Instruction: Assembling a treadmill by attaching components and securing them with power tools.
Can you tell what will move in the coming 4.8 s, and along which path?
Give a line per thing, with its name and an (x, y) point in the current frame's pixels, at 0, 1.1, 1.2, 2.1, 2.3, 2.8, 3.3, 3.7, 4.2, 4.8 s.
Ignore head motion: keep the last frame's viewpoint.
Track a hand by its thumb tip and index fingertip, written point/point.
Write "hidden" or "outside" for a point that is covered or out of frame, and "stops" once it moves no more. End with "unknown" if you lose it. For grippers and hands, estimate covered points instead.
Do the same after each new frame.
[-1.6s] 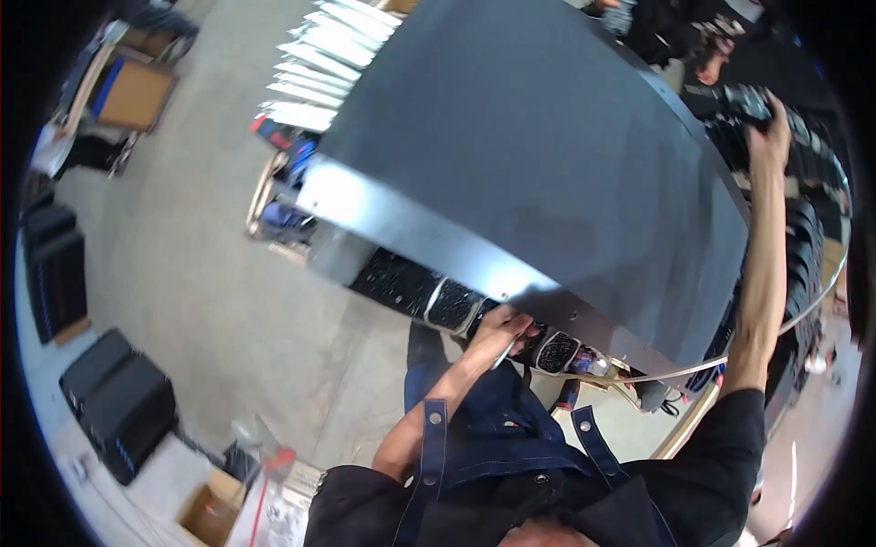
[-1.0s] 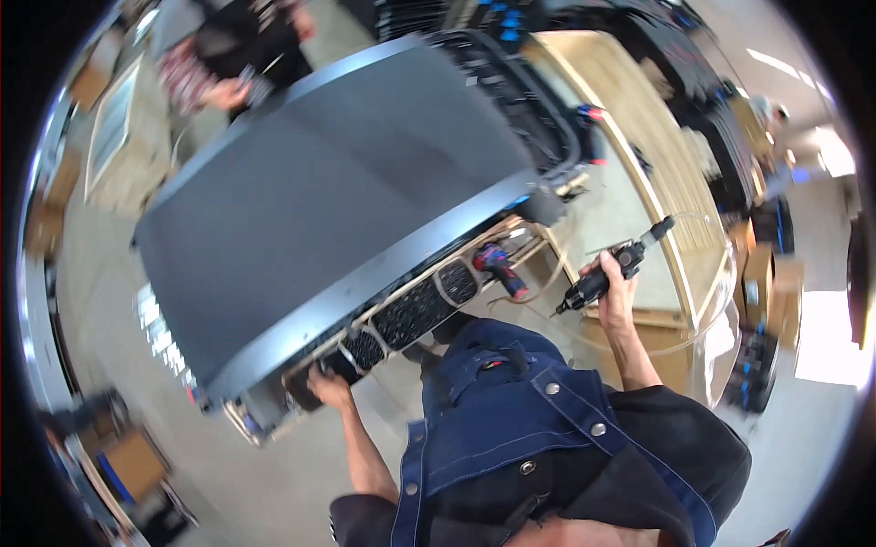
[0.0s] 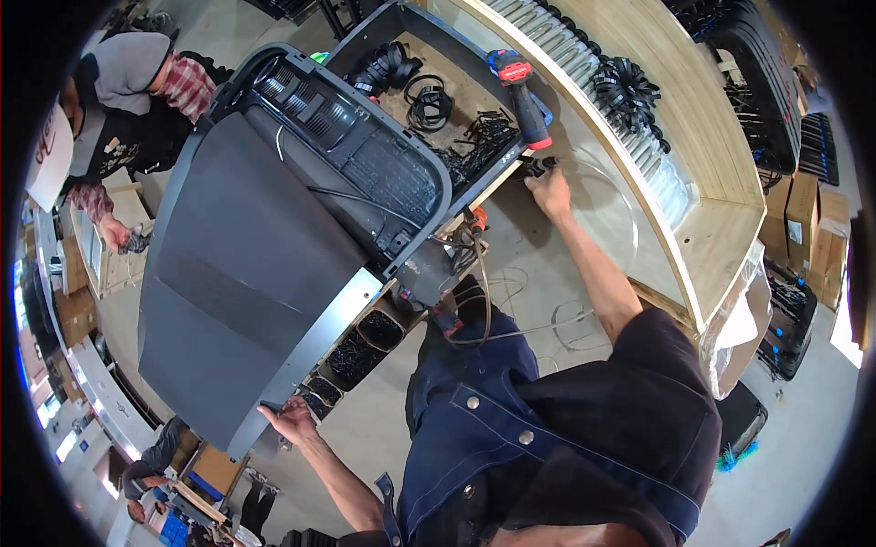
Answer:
black pneumatic screwdriver: (541, 165) (520, 176) stops
orange pneumatic screwdriver: (475, 222) (513, 213) (519, 212) (649, 336) (632, 404) (475, 469) (394, 453) (438, 394) (474, 318) (363, 345)
handful of black screws: hidden hidden hidden (362, 359) (361, 356) (355, 371) (378, 407) (387, 398) (384, 358) (403, 310)
left hand: (258, 409)/(271, 397) (363, 343)/(344, 350) (368, 342)/(345, 346) (352, 353)/(355, 346) (353, 355)/(351, 343) (344, 367)/(348, 356) (365, 400)/(369, 387) (377, 392)/(383, 376) (384, 351)/(385, 335) (370, 277)/(387, 288)
right hand: (525, 181)/(538, 178) (497, 223)/(492, 205) (502, 217)/(499, 199) (680, 313)/(670, 293) (655, 381)/(657, 356) (471, 471)/(479, 418) (378, 463)/(369, 431) (415, 398)/(410, 359) (448, 314)/(457, 272) (327, 362)/(306, 335)

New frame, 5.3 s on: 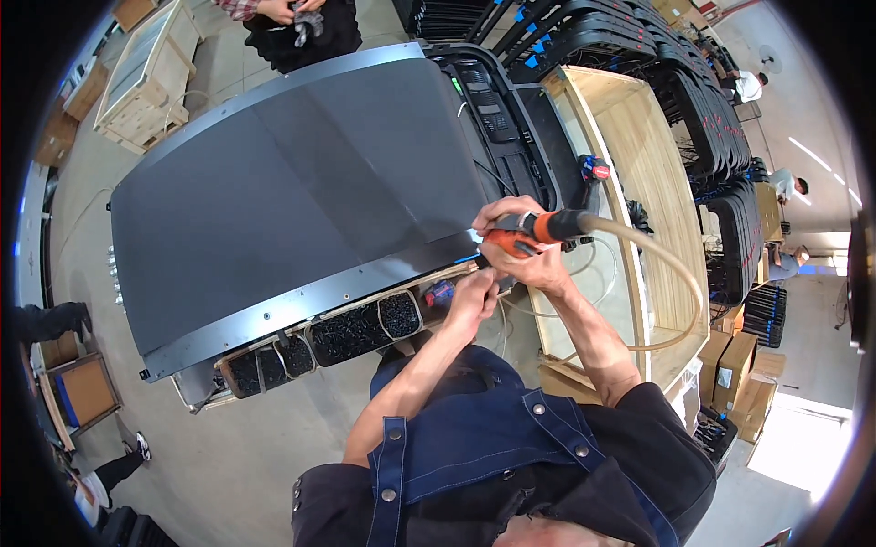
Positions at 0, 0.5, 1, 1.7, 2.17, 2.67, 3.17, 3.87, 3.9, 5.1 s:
orange pneumatic screwdriver: (527, 232) (536, 220) (528, 230) (554, 239) (523, 271) (403, 313) (355, 303) (321, 292) (316, 289) (204, 359)
handful of black screws: (487, 293) (452, 325) (456, 324) (431, 323) (398, 342) (368, 325) (371, 354) (326, 365) (323, 365) (265, 360)
left hand: (483, 266)/(499, 271) (466, 312)/(469, 319) (464, 309)/(469, 306) (421, 302)/(434, 298) (393, 324)/(404, 316) (353, 288)/(369, 295) (364, 339)/(377, 332) (310, 352)/(332, 340) (307, 351)/(329, 341) (238, 336)/(251, 332)
right hand: (485, 241)/(492, 211) (492, 236)/(499, 208) (485, 250)/(489, 223) (531, 246)/(532, 197) (508, 270)/(510, 227) (350, 312)/(365, 274) (319, 311)/(305, 290) (305, 313)/(288, 295) (302, 314)/(284, 292) (197, 366)/(180, 336)

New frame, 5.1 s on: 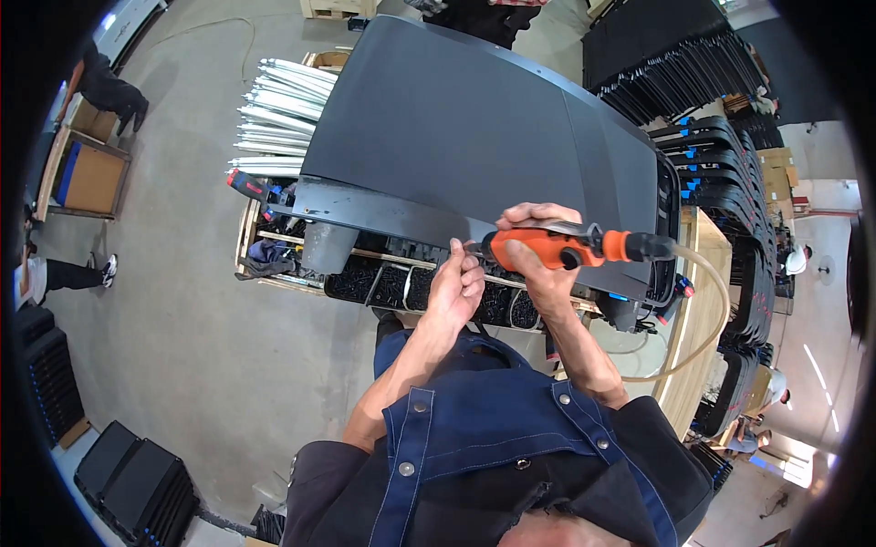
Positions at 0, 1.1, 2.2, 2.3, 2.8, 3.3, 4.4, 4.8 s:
orange pneumatic screwdriver: (561, 248) (478, 191) (455, 182) (414, 169) (275, 161) (261, 156) (617, 191) (696, 214)
handful of black screws: (465, 278) (420, 291) (357, 260) (348, 256) (329, 249) (345, 296) (442, 240) (588, 207)
left hand: (453, 240)/(470, 246) (424, 272)/(436, 266) (356, 237)/(369, 235) (338, 224)/(354, 221) (323, 227)/(334, 226) (337, 269)/(360, 272) (442, 208)/(459, 214) (593, 184)/(598, 195)
right hand: (512, 244)/(539, 210) (441, 232)/(436, 190) (429, 175)/(449, 140) (378, 177)/(402, 133) (258, 208)/(242, 177) (248, 203)/(236, 176) (604, 179)/(618, 148) (687, 197)/(694, 190)

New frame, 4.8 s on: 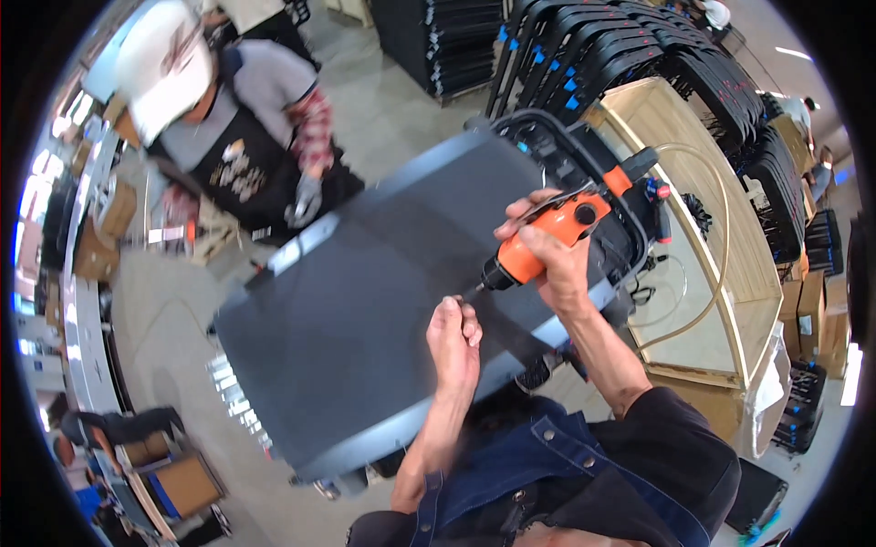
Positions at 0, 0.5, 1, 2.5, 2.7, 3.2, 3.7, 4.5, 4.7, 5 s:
orange pneumatic screwdriver: (558, 230) (531, 87) (469, 78) (454, 96) (396, 105) (367, 130) (404, 117) (325, 193) (272, 191) (229, 202)
handful of black screws: (463, 323) (489, 157) (481, 172) hidden hidden hidden (385, 251) (334, 266) (315, 252) (314, 255)
left hand: (448, 298)/(464, 298) (474, 131)/(486, 131) (473, 154)/(480, 153) (416, 171)/(416, 169) (400, 169)/(397, 174) (365, 200)/(376, 205) (373, 230)/(380, 226) (308, 248)/(318, 242) (294, 236)/(299, 234) (298, 237)/(302, 240)
right hand: (528, 233)/(536, 196) (489, 93)/(499, 74) (450, 98)/(448, 80) (419, 111)/(425, 89) (376, 128)/(373, 109) (365, 154)/(356, 141) (375, 142)/(375, 114) (294, 221)/(298, 183) (255, 223)/(250, 197) (234, 232)/(225, 217)

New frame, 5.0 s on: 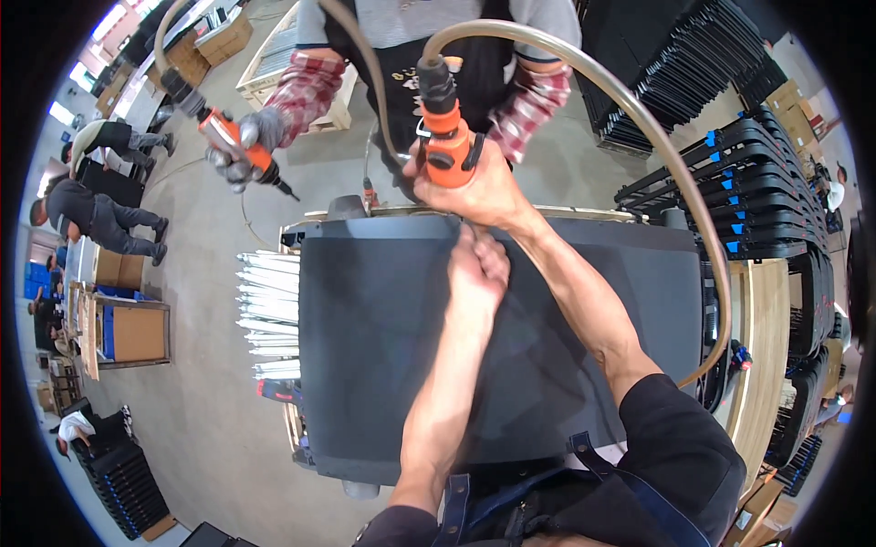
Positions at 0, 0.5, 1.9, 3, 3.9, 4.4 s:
orange pneumatic screwdriver: (446, 141) (450, 152) (667, 511) (670, 415) stops
metal roller with black pulley: hidden hidden hidden hidden (676, 454) (768, 425)
left hand: (471, 222)/(480, 233) (477, 286)/(500, 303) (485, 442)/(487, 438) (688, 471)/(683, 468) (732, 438)/(732, 436) (759, 451)/(772, 446)
right hand: (428, 188)/(424, 156) (428, 202)/(420, 173) (659, 502)/(665, 501) (725, 465)/(718, 453) (682, 449)/(676, 450) (754, 472)/(751, 458)

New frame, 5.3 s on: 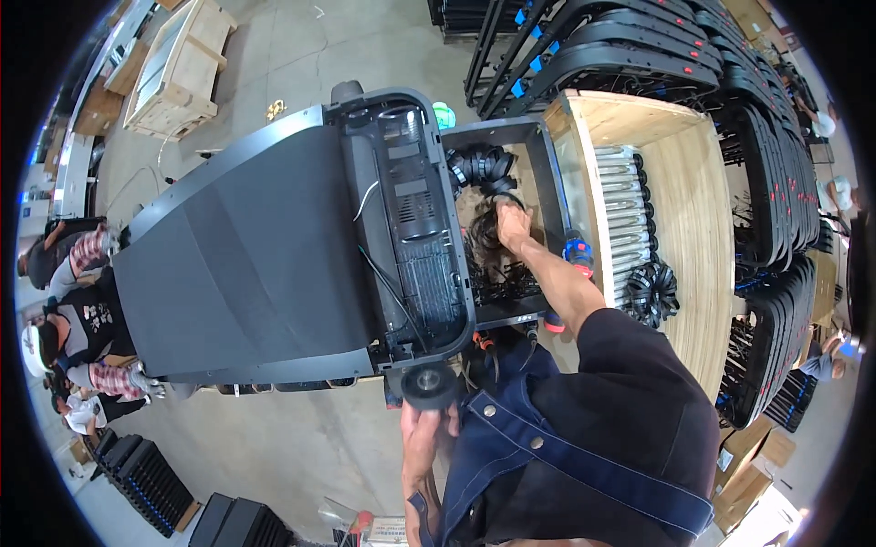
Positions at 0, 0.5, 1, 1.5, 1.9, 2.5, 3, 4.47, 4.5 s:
metal roller with black pulley: (428, 392) (477, 359) (435, 381) (268, 178) (277, 106) (296, 170) (322, 240) (378, 230) (380, 228)
black rubber drive belt loop: (504, 204) (497, 354) (452, 382) (406, 118) (378, 62) hidden hidden hidden hidden
left hand: (433, 404)/(440, 387) (480, 377)/(460, 333) (443, 395)/(422, 353) (359, 154)/(343, 138) (282, 150)/(276, 141) (298, 336)/(294, 333) (372, 371)/(371, 372) (397, 350)/(387, 357) (398, 350)/(387, 357)
right hand: (502, 214)/(499, 210) (502, 344)/(488, 335) (460, 392)/(467, 372) (379, 119)/(399, 115) (347, 47)/(372, 59) (241, 145)/(264, 140) (291, 116)/(325, 120) (491, 276)/(494, 270) (491, 276)/(492, 269)

